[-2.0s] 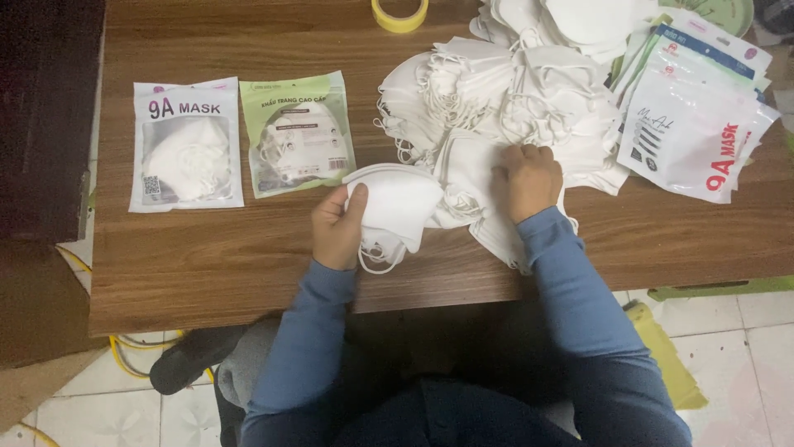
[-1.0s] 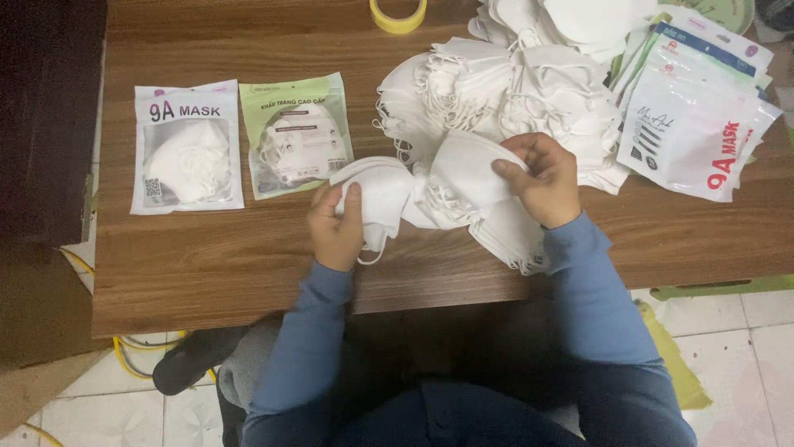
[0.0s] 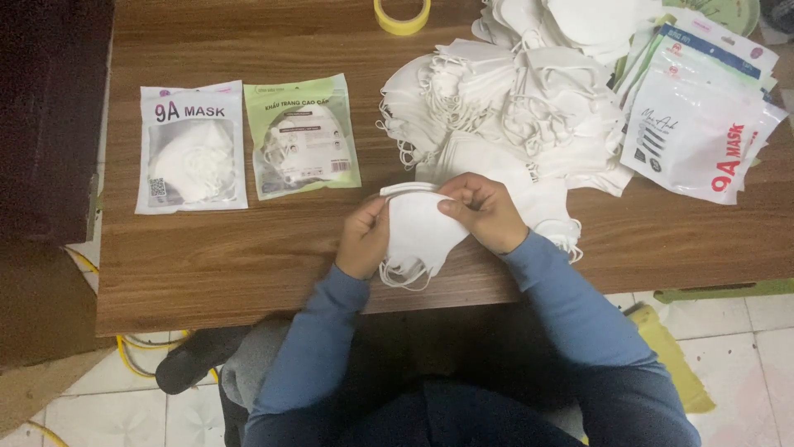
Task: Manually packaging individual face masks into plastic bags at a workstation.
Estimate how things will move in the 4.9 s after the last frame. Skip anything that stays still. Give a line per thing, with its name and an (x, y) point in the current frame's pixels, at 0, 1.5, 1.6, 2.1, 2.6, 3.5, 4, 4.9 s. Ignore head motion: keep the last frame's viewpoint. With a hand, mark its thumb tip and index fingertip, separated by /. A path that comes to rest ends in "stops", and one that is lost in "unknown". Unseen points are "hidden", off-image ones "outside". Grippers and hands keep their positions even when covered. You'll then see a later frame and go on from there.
stack of white face masks: (417, 228) (384, 200) (386, 197) (392, 195) (393, 201) (384, 193) (396, 194) (363, 177)
white folded face mask: hidden hidden hidden (472, 170) (472, 170) (472, 174) (447, 227) (412, 247)
left hand: (385, 196)/(403, 200) (345, 182)/(330, 158) (345, 186)/(341, 169) (361, 195)/(357, 179) (366, 194)/(361, 180) (366, 188)/(364, 178) (394, 203)/(392, 189) (325, 178)/(330, 173)
right hand: (443, 206)/(441, 193) (487, 182)/(502, 153) (487, 182)/(505, 150) (486, 182)/(507, 156) (488, 181)/(504, 152) (498, 160)/(502, 151) (461, 207)/(460, 195) (424, 232)/(443, 205)

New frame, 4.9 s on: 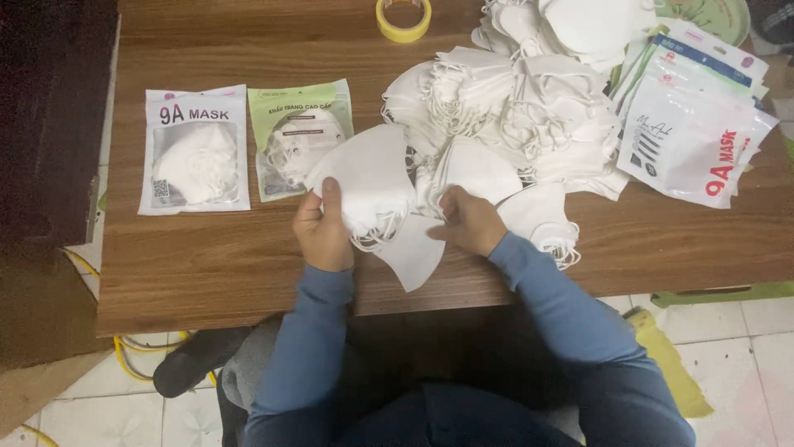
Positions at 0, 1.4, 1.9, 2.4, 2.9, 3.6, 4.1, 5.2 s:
stack of white face masks: (366, 180) (428, 243) (398, 210) (418, 224) (430, 231) (430, 230) (421, 219) (368, 187)
white folded face mask: (413, 251) (433, 246) hidden hidden hidden hidden hidden hidden
white folded face mask: hidden hidden hidden (472, 173) (497, 166) (444, 223) hidden hidden
left hand: (329, 181)/(333, 176) (419, 223)/(422, 224) (375, 196)/(377, 194) (391, 206)/(393, 203) (412, 212)/(410, 211) (397, 208)/(409, 208) (389, 204)/(395, 198) (327, 182)/(329, 172)
right hand: (425, 235)/(444, 209) (442, 215)/(440, 209) (490, 188)/(502, 159) (487, 194)/(504, 155) (527, 150)/(535, 146) (461, 201)/(464, 193) (479, 179)/(485, 168) (415, 244)/(425, 194)

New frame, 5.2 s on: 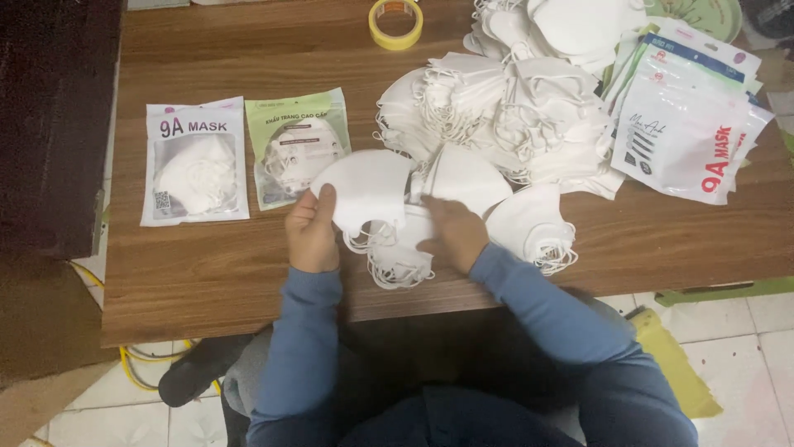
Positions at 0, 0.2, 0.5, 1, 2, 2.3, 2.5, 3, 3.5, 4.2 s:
stack of white face masks: (366, 190) (366, 190) (371, 193) (380, 198) (397, 212) (418, 228) (420, 229) (399, 211) (396, 209) (391, 207)
small bunch of white face masks: (402, 248) (402, 251) (462, 184) (475, 167) hidden hidden hidden hidden hidden hidden
white folded face mask: hidden hidden hidden hidden (454, 212) (426, 230) (423, 232) hidden hidden hidden
white folded face mask: hidden hidden hidden hidden hidden hidden hidden (480, 159) (478, 165) (446, 214)
left hand: (325, 185)/(327, 176) (325, 184)/(328, 176) (328, 185)/(333, 176) (343, 189)/(350, 183) (378, 203)/(387, 201) (384, 208)/(396, 206) (387, 210)/(400, 211) (362, 196)/(371, 190) (360, 197)/(366, 188) (369, 200)/(374, 189)
right hand: (415, 245)/(424, 195) (422, 243)/(419, 201) (480, 193)/(494, 158) (500, 178)/(517, 149) (490, 179)/(495, 167) (445, 205)/(449, 200) (441, 206)/(445, 201) (493, 172)/(511, 142) (485, 184)/(501, 145) (463, 197)/(467, 185)

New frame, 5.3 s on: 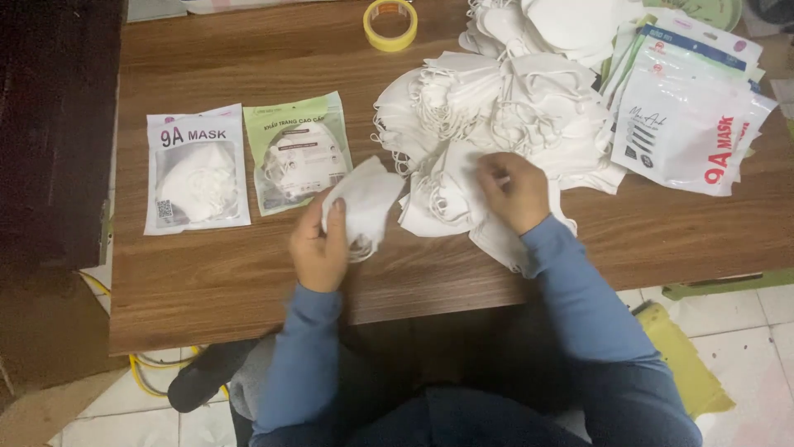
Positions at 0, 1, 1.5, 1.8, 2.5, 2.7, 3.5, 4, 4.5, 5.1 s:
stack of white face masks: (362, 205) (388, 219) (406, 230) (379, 211) (378, 212) (379, 212) (376, 211) (418, 237) (414, 231) (331, 193)
white folded face mask: (462, 178) (430, 224) (416, 232) hidden hidden hidden hidden hidden hidden hidden
white folded face mask: hidden hidden hidden (462, 182) (462, 182) (463, 182) (448, 203) (425, 238) hidden hidden
left hand: (338, 204)/(338, 188) (362, 206)/(368, 196) (383, 217)/(390, 209) (342, 202)/(345, 194) (342, 202)/(345, 193) (342, 201)/(346, 192) (345, 204)/(349, 191) (398, 227)/(401, 213) (389, 217)/(373, 185) (298, 199)/(290, 182)
right hand: (476, 172)/(473, 162) (446, 204)/(450, 193) (438, 208)/(438, 204) (475, 189)/(496, 162) (476, 193)/(494, 162) (475, 194)/(496, 166) (478, 179)/(479, 166) (435, 216)/(434, 212) (431, 211)/(435, 206) (434, 223)/(452, 190)

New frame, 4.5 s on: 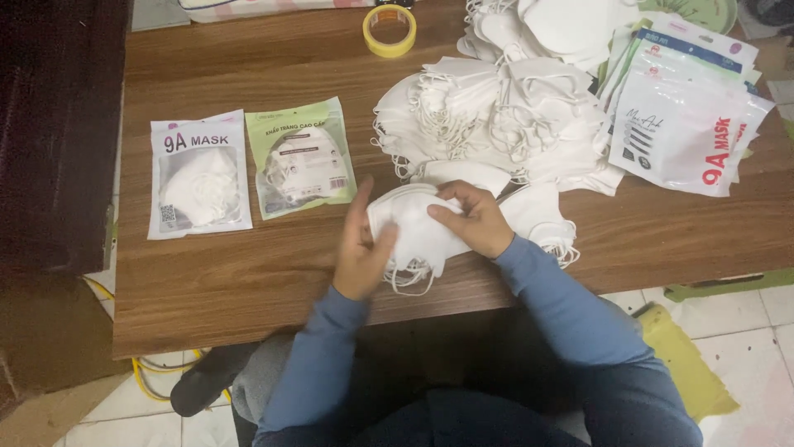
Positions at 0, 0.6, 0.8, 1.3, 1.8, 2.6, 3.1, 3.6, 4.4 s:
stack of white face masks: (413, 230) (331, 193) (333, 195) (368, 208) (378, 215) (373, 212) (389, 221) (395, 224) (401, 232)
white folded face mask: hidden (434, 229) (439, 223) (493, 170) (491, 169) (486, 183) (440, 236) hidden hidden
left hand: (388, 215)/(372, 185) (298, 199)/(290, 183) (304, 195)/(297, 182) (338, 202)/(335, 189) (358, 208)/(358, 196) (357, 207)/(359, 197) (402, 224)/(398, 211) (371, 210)/(384, 209) (386, 216)/(384, 211)
right hand: (430, 210)/(434, 205) (433, 222)/(451, 190) (451, 209)/(453, 197) (507, 165)/(518, 148) (513, 172)/(526, 153) (502, 166)/(515, 155) (452, 206)/(455, 194) (483, 172)/(486, 165) (433, 202)/(437, 177)

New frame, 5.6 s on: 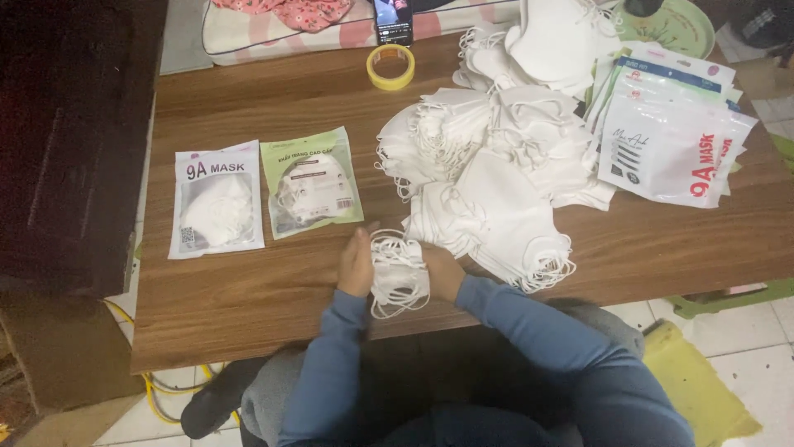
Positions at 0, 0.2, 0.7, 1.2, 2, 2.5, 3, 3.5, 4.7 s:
left hand: (358, 227)/(379, 226) (367, 228)/(384, 226) (332, 231)/(367, 266) (402, 238)/(394, 235) (375, 228)/(399, 228) stops
right hand: (395, 283)/(395, 249) (392, 285)/(390, 252) (419, 266)/(412, 238) (407, 251)/(409, 220) (427, 245)/(420, 207) (428, 238)/(420, 206) (429, 236)/(421, 214) (431, 234)/(422, 212) (426, 239)/(418, 238)

